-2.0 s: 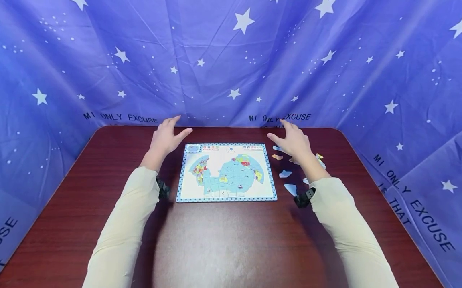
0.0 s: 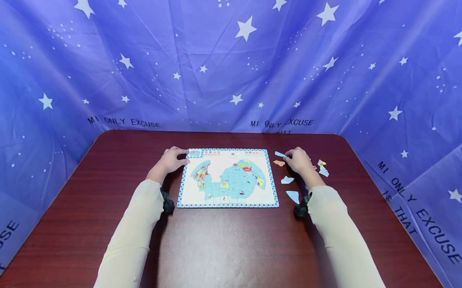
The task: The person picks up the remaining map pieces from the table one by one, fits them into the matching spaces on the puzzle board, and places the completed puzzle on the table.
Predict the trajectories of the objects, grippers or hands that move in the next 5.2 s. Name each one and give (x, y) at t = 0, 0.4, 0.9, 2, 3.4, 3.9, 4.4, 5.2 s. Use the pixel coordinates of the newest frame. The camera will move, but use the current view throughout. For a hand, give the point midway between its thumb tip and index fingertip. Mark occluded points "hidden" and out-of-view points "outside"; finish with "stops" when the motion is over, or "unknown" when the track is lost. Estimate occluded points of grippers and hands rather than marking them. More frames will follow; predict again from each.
long light blue puzzle piece: (281, 154) (281, 155) (281, 154) (272, 153) (252, 153) (246, 154) (239, 156) (228, 159)
right hand: (289, 156) (290, 156) (291, 157) (281, 154) (260, 154) (254, 155) (248, 157) (236, 159)

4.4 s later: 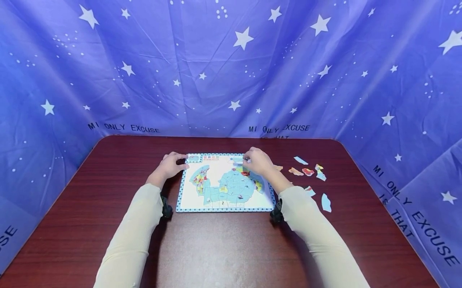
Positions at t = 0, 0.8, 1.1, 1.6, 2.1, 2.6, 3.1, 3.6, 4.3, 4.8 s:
long light blue puzzle piece: (238, 160) (227, 163) (223, 164) (219, 165) (215, 167) stops
right hand: (247, 161) (235, 163) (230, 164) (225, 165) (223, 166) stops

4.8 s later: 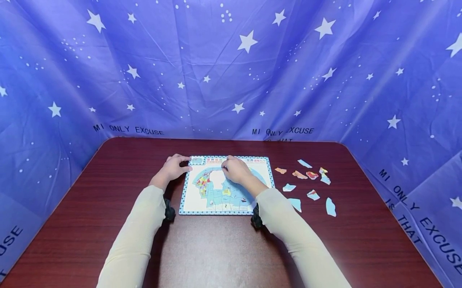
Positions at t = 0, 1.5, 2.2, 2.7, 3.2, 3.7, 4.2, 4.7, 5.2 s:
right hand: (225, 169) (235, 164) (254, 160) (272, 158) (289, 157) (305, 158) (310, 162) stops

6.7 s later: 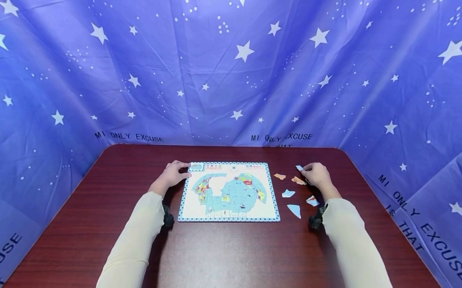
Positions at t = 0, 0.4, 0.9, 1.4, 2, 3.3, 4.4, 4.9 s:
narrow light blue puzzle piece: (301, 169) (298, 170) (291, 170) (284, 171) (275, 171) (255, 172) (239, 174) (235, 175)
right hand: (306, 171) (304, 172) (298, 173) (290, 173) (279, 174) (260, 174) (242, 176) (238, 176)

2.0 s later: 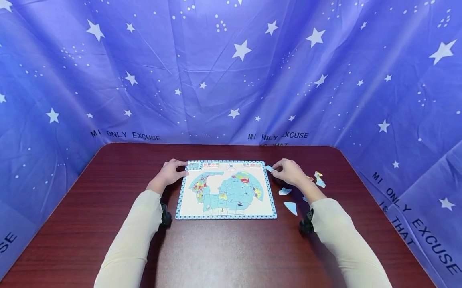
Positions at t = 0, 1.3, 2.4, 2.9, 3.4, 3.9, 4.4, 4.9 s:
narrow light blue puzzle piece: (271, 170) (253, 170) (236, 173) (232, 173) stops
right hand: (276, 172) (257, 173) (240, 174) (236, 175) stops

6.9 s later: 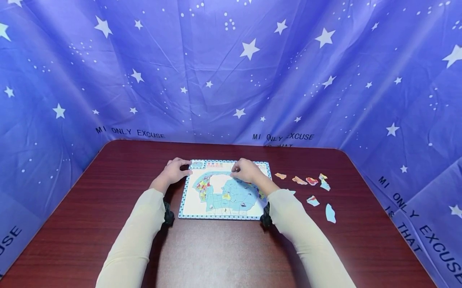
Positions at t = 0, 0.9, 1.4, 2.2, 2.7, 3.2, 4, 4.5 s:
right hand: (234, 174) (234, 174) (234, 174) (239, 172) (250, 168) (262, 167) (281, 172) (288, 176)

